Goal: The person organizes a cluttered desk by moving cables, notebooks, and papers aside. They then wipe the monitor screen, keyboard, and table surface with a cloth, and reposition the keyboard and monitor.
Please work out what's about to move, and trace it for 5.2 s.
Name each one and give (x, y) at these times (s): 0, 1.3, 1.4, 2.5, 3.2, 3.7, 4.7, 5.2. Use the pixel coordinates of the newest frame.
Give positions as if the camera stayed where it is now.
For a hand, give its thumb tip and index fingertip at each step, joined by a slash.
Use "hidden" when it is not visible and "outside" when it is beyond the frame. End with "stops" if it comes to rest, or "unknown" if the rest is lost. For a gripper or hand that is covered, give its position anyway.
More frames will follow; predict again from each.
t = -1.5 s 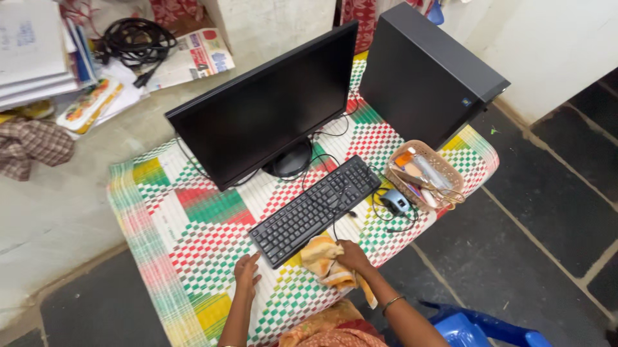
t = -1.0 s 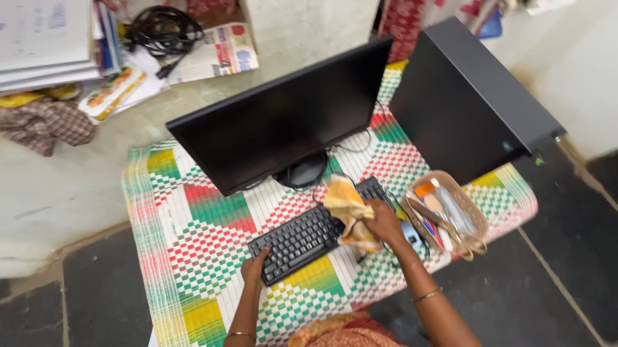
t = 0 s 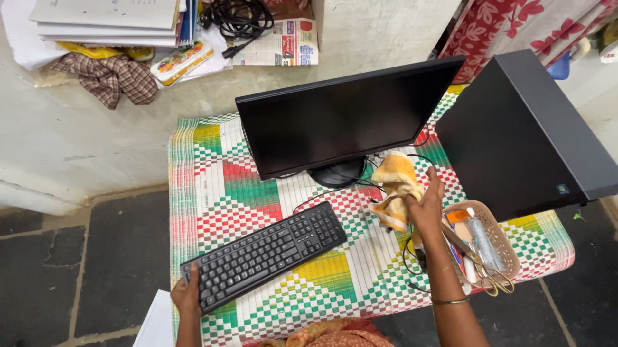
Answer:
yellow-orange cloth: (396, 190) (368, 236) (369, 232) (395, 85) (323, 113) (414, 101) (278, 163) (379, 134)
black keyboard: (265, 256) (251, 244) (269, 225) stops
left hand: (194, 262)/(200, 269) (216, 256)/(187, 266) (233, 240)/(206, 246) (280, 94)/(273, 89) (277, 93)/(273, 85) (290, 95)/(275, 85) (296, 89)/(275, 93) (306, 89)/(290, 89)
right hand: (407, 197)/(431, 168) (381, 229)/(383, 207) (378, 226)/(376, 207) (389, 73)/(397, 55) (322, 99)/(309, 70) (419, 76)/(426, 52) (272, 151)/(273, 140) (376, 121)/(402, 106)

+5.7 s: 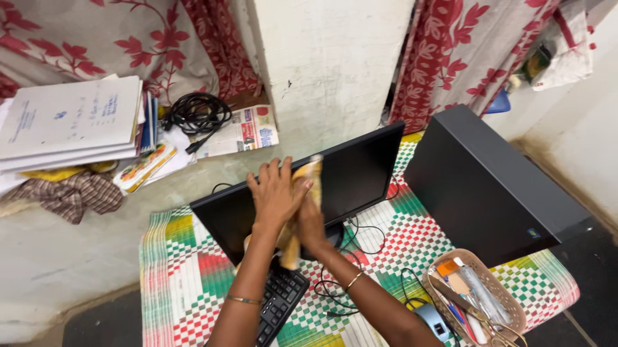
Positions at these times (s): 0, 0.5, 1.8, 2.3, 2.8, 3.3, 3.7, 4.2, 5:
yellow-orange cloth: (297, 214) (377, 163) (341, 241) (315, 252) (274, 199) (265, 215) (352, 175) (364, 177) (330, 200)
left hand: (310, 181)/(286, 158) (317, 184)/(290, 157) (306, 179)/(289, 159) (305, 182)/(296, 163) (222, 205)/(214, 199) (224, 200)/(212, 193) (226, 196)/(213, 189) (234, 195)/(217, 192) (229, 206)/(204, 195)
right hand: (290, 214)/(298, 184) (380, 153)/(396, 129) (328, 241)/(327, 223) (303, 247)/(295, 236) (276, 174)/(274, 161) (235, 189)/(238, 180) (341, 138)/(345, 136) (346, 127)/(351, 130) (309, 179)/(317, 158)

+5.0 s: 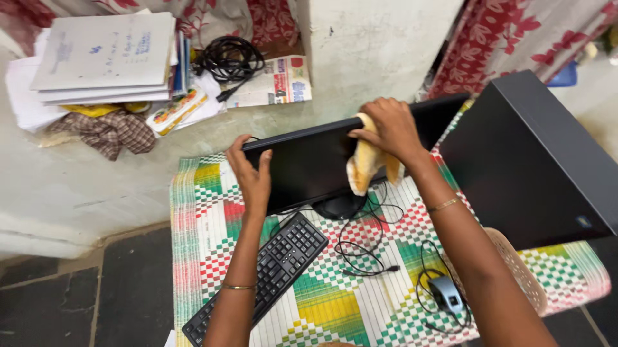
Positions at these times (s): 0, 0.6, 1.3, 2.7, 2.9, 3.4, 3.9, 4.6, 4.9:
yellow-orange cloth: (370, 159) (409, 163) (396, 131) (389, 205) (358, 259) (329, 307) (331, 320) (347, 337) (369, 335)
black keyboard: (256, 280) (256, 280) (256, 280) (256, 280) (256, 280) (238, 301) (220, 317) (278, 286) (327, 252)
black monitor: (346, 157) (362, 151) (339, 140) (355, 134) stops
left hand: (269, 150)/(246, 135) (271, 115)/(256, 99) (249, 129)/(231, 120) (277, 263)/(247, 245) (250, 310)/(216, 299) (219, 319)/(177, 332) (173, 324)/(199, 326) (219, 288)/(237, 287) (264, 253)/(276, 256)
right hand: (352, 135)/(363, 114) (399, 136)/(410, 116) (375, 104)/(379, 85) (417, 177)/(404, 172) (364, 222)/(349, 222) (321, 308)/(311, 293) (324, 314)/(317, 302) (360, 333)/(361, 318) (386, 335)/(384, 322)

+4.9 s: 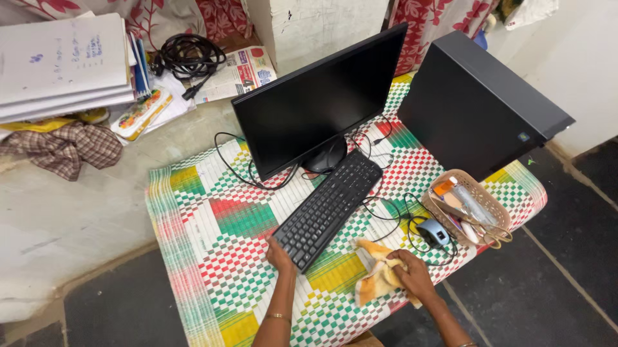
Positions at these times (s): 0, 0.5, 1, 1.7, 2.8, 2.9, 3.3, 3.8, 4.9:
yellow-orange cloth: (381, 273) (376, 270) (319, 272) (256, 241) (207, 186) (188, 194) (160, 213) (208, 204) (253, 267)
black keyboard: (327, 210) (344, 186) (341, 182) stops
left hand: (264, 233)/(276, 234) (284, 195)/(292, 207) (239, 252)/(229, 243) (251, 281)/(201, 269) (250, 279)/(205, 267) (249, 279)/(203, 268) (251, 280)/(206, 268) (250, 283)/(204, 268) (248, 289)/(198, 273)
right hand: (396, 267)/(391, 257) (385, 260)/(378, 252) (309, 261)/(306, 249) (248, 248)/(258, 220) (196, 190)/(190, 175) (180, 202)/(169, 190) (160, 214)/(145, 209) (208, 212)/(189, 203) (252, 278)/(233, 265)

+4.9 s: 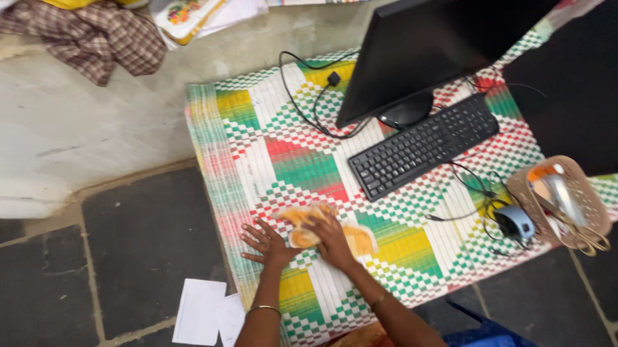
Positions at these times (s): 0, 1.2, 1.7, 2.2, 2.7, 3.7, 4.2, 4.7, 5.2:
yellow-orange cloth: (323, 230) (317, 313) (409, 261) (377, 327) (485, 267) (416, 257) (443, 200) (485, 146) (482, 144)
black keyboard: (424, 147) (424, 147) (424, 147) (424, 147) (424, 147) (424, 147) (424, 147) (419, 157) (417, 157)
left hand: (305, 246)/(253, 222) (277, 304)/(269, 285) (330, 296)/(302, 283) (354, 272)/(329, 263) (373, 295)/(348, 270) (366, 293)/(340, 278) (377, 222)/(361, 215) (365, 189)/(359, 189) (365, 187)/(360, 190)
right hand: (321, 242)/(303, 225) (319, 319)/(298, 309) (407, 271)/(402, 249) (373, 333)/(361, 330) (483, 276)/(484, 253) (412, 278)/(415, 248) (459, 204)/(453, 188) (495, 145)/(502, 122) (495, 141)/(488, 121)

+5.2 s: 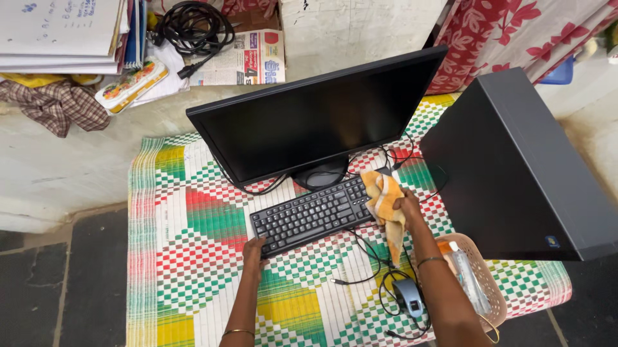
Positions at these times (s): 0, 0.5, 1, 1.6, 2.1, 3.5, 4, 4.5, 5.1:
yellow-orange cloth: (386, 205) (366, 243) (364, 251) (371, 243) (310, 215) (259, 261) (307, 236) (318, 246) (352, 245)
black keyboard: (324, 212) (299, 240) stops
left hand: (263, 236)/(265, 238) (239, 252)/(224, 253) (244, 262)/(213, 264) (239, 266)/(216, 261) (258, 286)/(216, 266) (259, 291)/(214, 273) (260, 287)/(213, 268) (253, 280)/(211, 262) (245, 257)/(214, 253)
right hand: (393, 203)/(396, 183) (374, 243)/(373, 224) (372, 255)/(368, 239) (379, 246)/(388, 227) (325, 231)/(320, 202) (263, 245)/(264, 233) (308, 235)/(306, 216) (326, 238)/(320, 229) (360, 234)/(370, 218)

